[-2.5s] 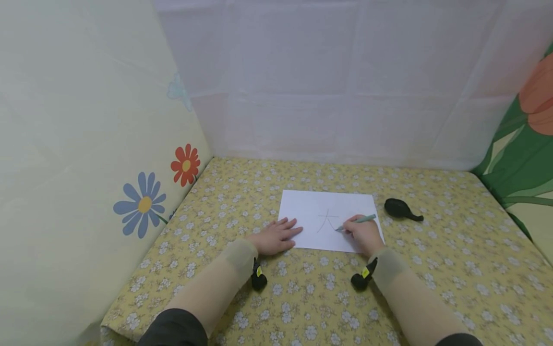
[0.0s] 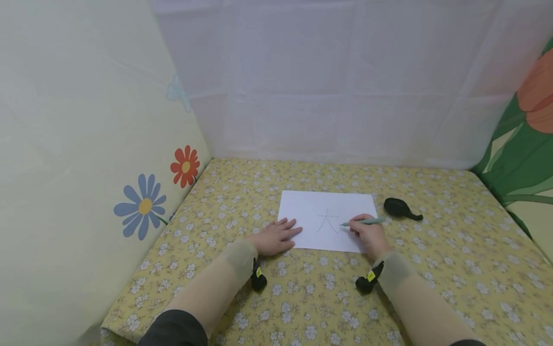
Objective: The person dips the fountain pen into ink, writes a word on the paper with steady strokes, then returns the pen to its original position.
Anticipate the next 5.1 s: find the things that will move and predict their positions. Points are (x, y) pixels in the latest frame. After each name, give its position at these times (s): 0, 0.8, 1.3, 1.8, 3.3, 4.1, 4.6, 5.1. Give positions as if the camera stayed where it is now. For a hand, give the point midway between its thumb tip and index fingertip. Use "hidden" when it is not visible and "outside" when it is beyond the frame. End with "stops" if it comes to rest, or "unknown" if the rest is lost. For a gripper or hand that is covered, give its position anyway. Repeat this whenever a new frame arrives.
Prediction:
light green fountain pen: (363, 222) (372, 219) (385, 217) (405, 217) (428, 219) (425, 222) (421, 224) (421, 225)
right hand: (340, 222) (354, 212) (370, 211) (390, 210) (420, 218) (417, 223) (416, 226) (414, 228)

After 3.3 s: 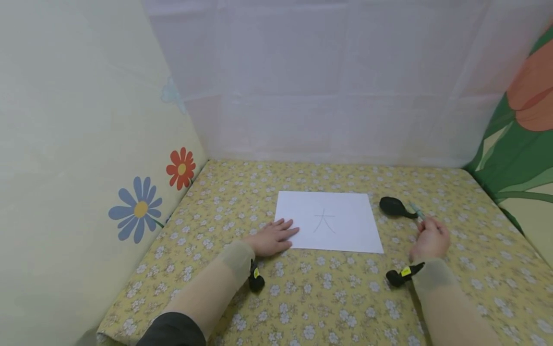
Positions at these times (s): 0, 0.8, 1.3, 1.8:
right hand: (415, 217) (412, 222) (411, 224) (410, 227)

